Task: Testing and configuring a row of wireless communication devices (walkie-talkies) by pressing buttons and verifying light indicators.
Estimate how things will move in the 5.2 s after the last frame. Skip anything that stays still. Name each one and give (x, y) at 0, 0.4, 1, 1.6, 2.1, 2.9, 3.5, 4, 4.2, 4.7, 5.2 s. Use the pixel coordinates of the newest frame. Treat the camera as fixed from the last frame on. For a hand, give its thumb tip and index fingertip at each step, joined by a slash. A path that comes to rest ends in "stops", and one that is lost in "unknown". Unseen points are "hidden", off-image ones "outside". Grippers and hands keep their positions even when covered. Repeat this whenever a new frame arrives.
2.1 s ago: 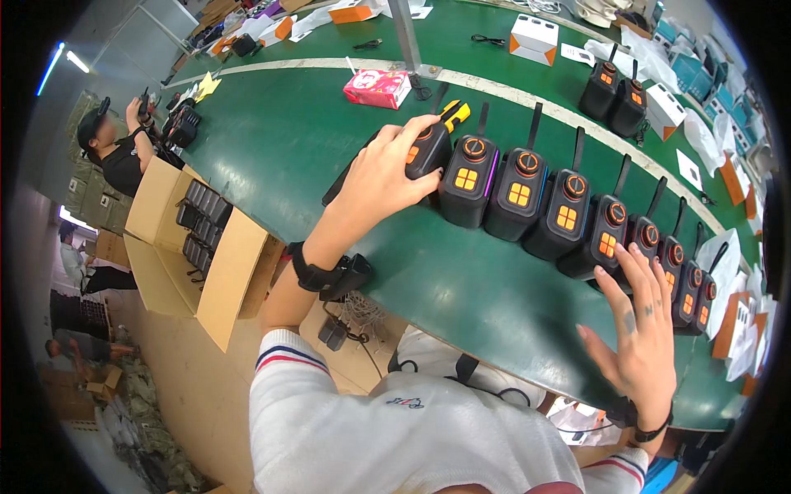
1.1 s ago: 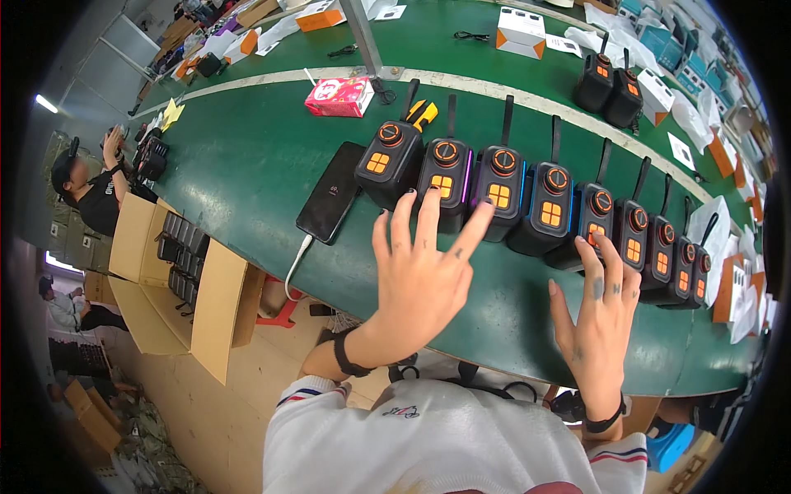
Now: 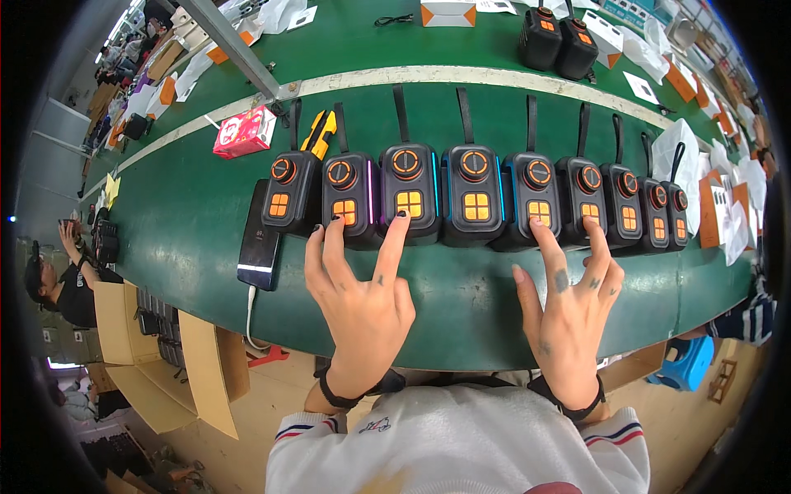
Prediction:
left hand: (375, 279)/(398, 220) (373, 277)/(396, 221) (376, 278)/(399, 221) (435, 286)/(469, 227) (424, 282)/(456, 223) (419, 289)/(451, 233) (423, 278)/(463, 225) (426, 281)/(447, 221) (399, 276)/(398, 218) (368, 264)/(330, 206) (372, 260)/(316, 201)
right hand: (525, 276)/(534, 228) (526, 269)/(538, 224) (528, 269)/(540, 222) (541, 279)/(555, 231) (597, 268)/(627, 225) (599, 270)/(624, 230) (617, 260)/(628, 226) (609, 259)/(627, 228) (667, 257)/(681, 235) (659, 251)/(675, 234) (660, 252)/(675, 234)

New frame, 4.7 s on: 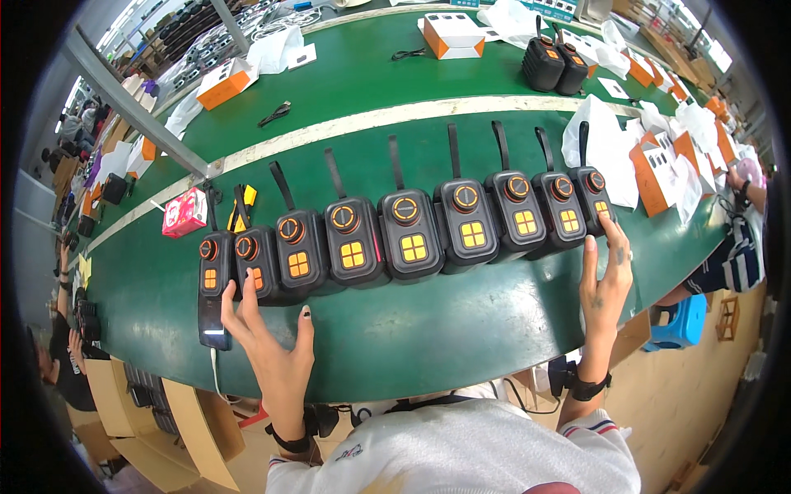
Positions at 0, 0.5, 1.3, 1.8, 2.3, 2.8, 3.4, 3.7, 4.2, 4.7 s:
black walkie-talkie with orange buttons: (256, 263) (256, 263) hidden hidden (264, 102) (262, 116) (246, 116) stops
black walkie-talkie with orange buttons: (300, 251) (300, 251) (300, 251) (301, 238) (299, 78) (287, 95) (274, 99) stops
black walkie-talkie with orange buttons: (353, 241) (353, 241) (353, 241) (353, 241) (353, 241) (353, 241) (341, 232) (335, 228) (194, 142) (215, 135)
black walkie-talkie with orange buttons: (410, 233) (410, 233) (410, 233) (410, 233) (410, 233) (410, 233) (411, 245) (384, 226) (214, 116) (227, 119)
black walkie-talkie with orange buttons: (466, 221) (466, 221) (466, 221) (466, 221) (466, 221) (466, 221) (463, 233) (443, 217) (405, 64) (410, 65)
black walkie-talkie with orange buttons: (515, 211) (515, 211) (515, 211) (515, 211) (515, 211) (515, 211) (497, 231) (481, 212) (438, 73) (437, 66)
black walkie-talkie with orange buttons: (559, 209) (559, 209) (559, 209) (571, 201) (479, 62) (465, 55) (467, 61) stops
black walkie-talkie with orange buttons: (593, 200) (593, 200) (593, 200) (596, 195) (516, 73) (496, 65) (501, 60) stops
left hand: (294, 316)/(246, 273) (299, 312)/(240, 270) (323, 291)/(321, 206) (322, 274)/(313, 200) (304, 100)/(304, 44) (288, 116)/(284, 57) (410, 290)/(427, 195) (386, 267)/(392, 181) (230, 132)/(226, 79) (242, 114)/(226, 61)
right hand: (590, 240)/(604, 217) (592, 240)/(604, 216) (579, 267)/(566, 166) (572, 240)/(566, 169) (494, 85)/(468, 30) (481, 66)/(460, 15) (479, 280)/(448, 197) (467, 253)/(439, 174) (423, 83)/(402, 31) (435, 72)/(408, 23)

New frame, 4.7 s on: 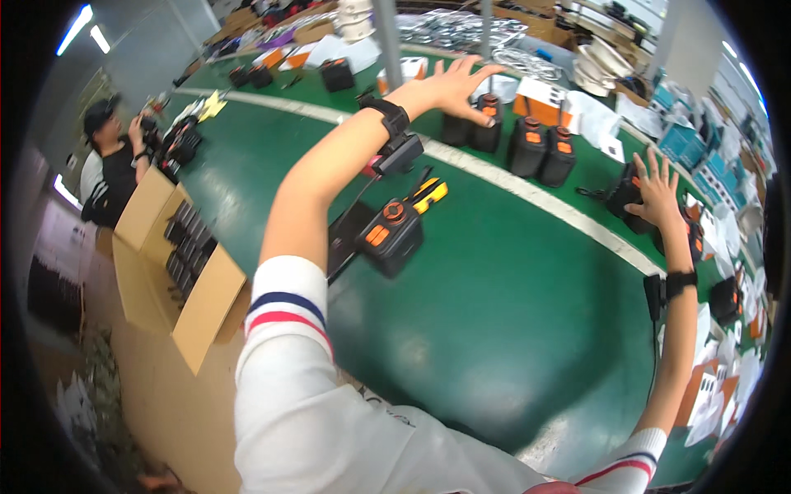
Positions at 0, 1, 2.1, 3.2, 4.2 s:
black walkie-talkie with orange buttons: (391, 237) (499, 336) (485, 336) (505, 333) (508, 341)
black walkie-talkie with orange buttons: (336, 74) (336, 74) (329, 91) (452, 318) (454, 321)
left hand: (486, 125)/(499, 70) (382, 196)/(383, 190) (333, 101)/(324, 78) (441, 325)/(476, 264) (436, 341)/(474, 266)
right hand: (631, 209)/(638, 156) (508, 353)/(518, 300) (485, 356)/(503, 304) (494, 348)/(524, 295) (495, 353)/(533, 299)

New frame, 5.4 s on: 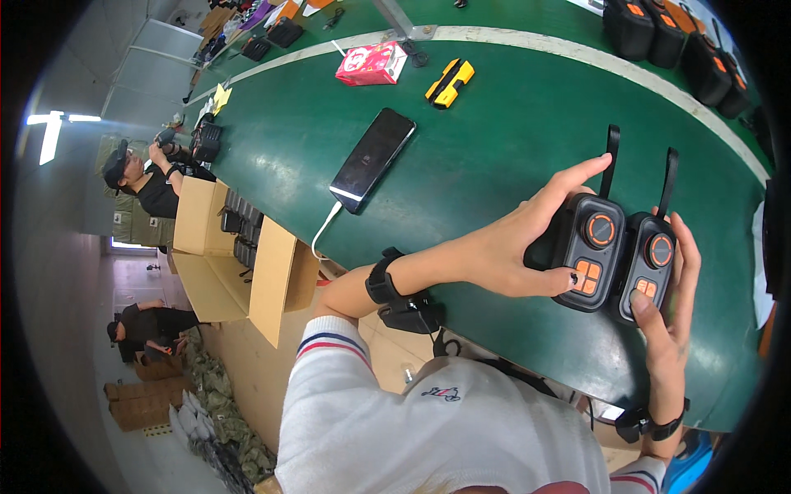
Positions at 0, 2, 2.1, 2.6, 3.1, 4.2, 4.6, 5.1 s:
black walkie-talkie with orange buttons: (648, 268) (638, 272) (640, 272) (638, 276) (637, 272) (629, 275) (632, 275) (635, 279)
left hand: (567, 287)/(595, 159) (569, 291)/(605, 201) (571, 288)/(602, 196) (565, 293)/(591, 193) (570, 289)/(593, 188) (562, 282)/(585, 181) (565, 281)/(589, 192) (563, 280)/(590, 190)
right hand: (642, 293)/(671, 215) (631, 307)/(659, 216) (637, 308)/(671, 214) (624, 308)/(668, 222) (624, 300)/(668, 215) (615, 299)/(649, 219) (622, 300)/(656, 214) (628, 305)/(657, 216)

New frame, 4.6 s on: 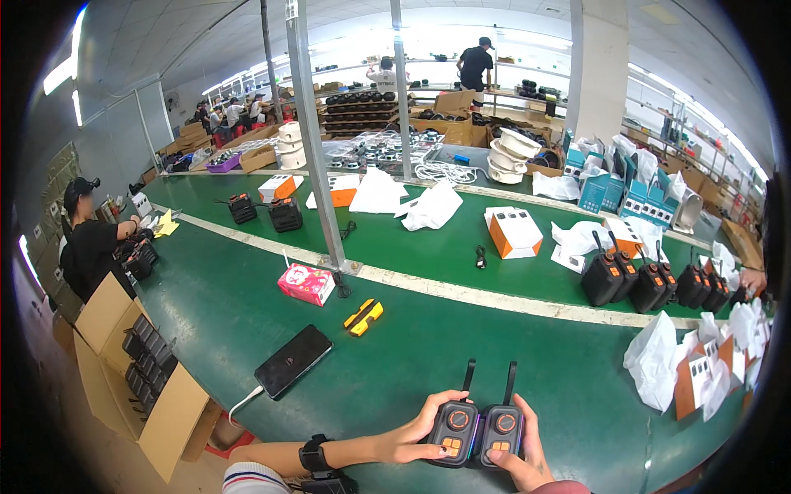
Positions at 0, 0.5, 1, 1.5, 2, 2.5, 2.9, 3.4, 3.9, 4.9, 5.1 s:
black walkie-talkie with orange buttons: (499, 436) (501, 437) (497, 435) (501, 436) (502, 436) (502, 437) (500, 436) (500, 436) (501, 438) (528, 276) (522, 260)
black walkie-talkie with orange buttons: (455, 433) (454, 434) (452, 433) (455, 434) (455, 434) (456, 434) (454, 434) (453, 434) (454, 436) (498, 279) (495, 259)
left hand: (446, 451)/(461, 392) (445, 450)/(461, 391) (441, 452)/(455, 392) (444, 451)/(461, 396) (443, 451)/(466, 401) (446, 452)/(466, 405) (445, 452)/(466, 401) (444, 452)/(466, 400) (445, 452)/(466, 402) (511, 252)/(495, 227) (511, 239)/(502, 220)
right hand: (492, 451)/(516, 395) (495, 451)/(516, 396) (485, 452)/(511, 396) (495, 450)/(514, 396) (495, 450)/(515, 396) (495, 451)/(516, 397) (495, 450)/(516, 396) (492, 450)/(514, 395) (492, 452)/(514, 397) (524, 258)/(530, 246) (518, 242)/(521, 236)

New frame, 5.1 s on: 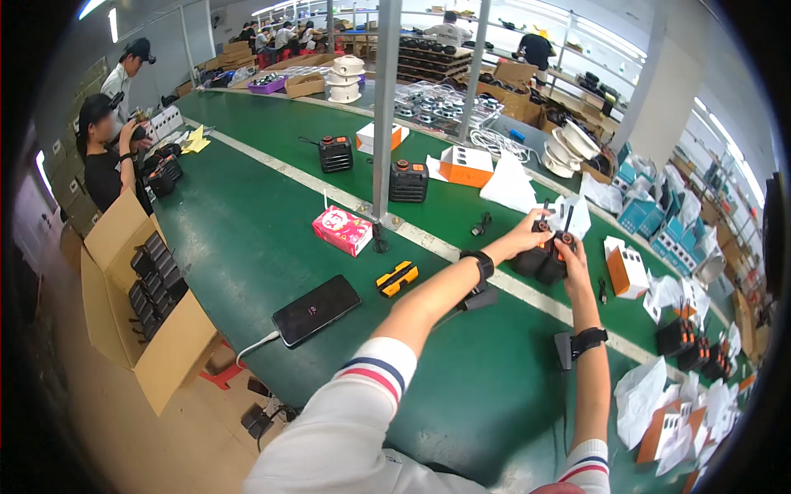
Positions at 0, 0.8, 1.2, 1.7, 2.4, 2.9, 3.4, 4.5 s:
black walkie-talkie with orange buttons: (556, 258) (583, 269) stops
black walkie-talkie with orange buttons: (531, 249) (562, 264) stops
black walkie-talkie with orange buttons: (408, 182) (408, 182) (422, 192) (474, 359) (501, 415) (496, 422) (496, 425) (492, 431)
black walkie-talkie with orange buttons: (335, 154) (346, 159) (336, 163) (398, 336) (467, 408) stops
left hand: (553, 236)/(549, 214) (347, 158)/(342, 138) (329, 171)/(333, 144) (370, 327)/(421, 314) (440, 425)/(483, 370) (444, 430)/(474, 379) (443, 432)/(469, 376) (440, 438)/(466, 375)
right hand: (559, 241)/(561, 235) (438, 211)/(434, 166) (437, 219)/(453, 183) (481, 356)/(510, 323) (492, 432)/(527, 389) (484, 439)/(519, 391) (483, 444)/(515, 393) (479, 448)/(517, 399)

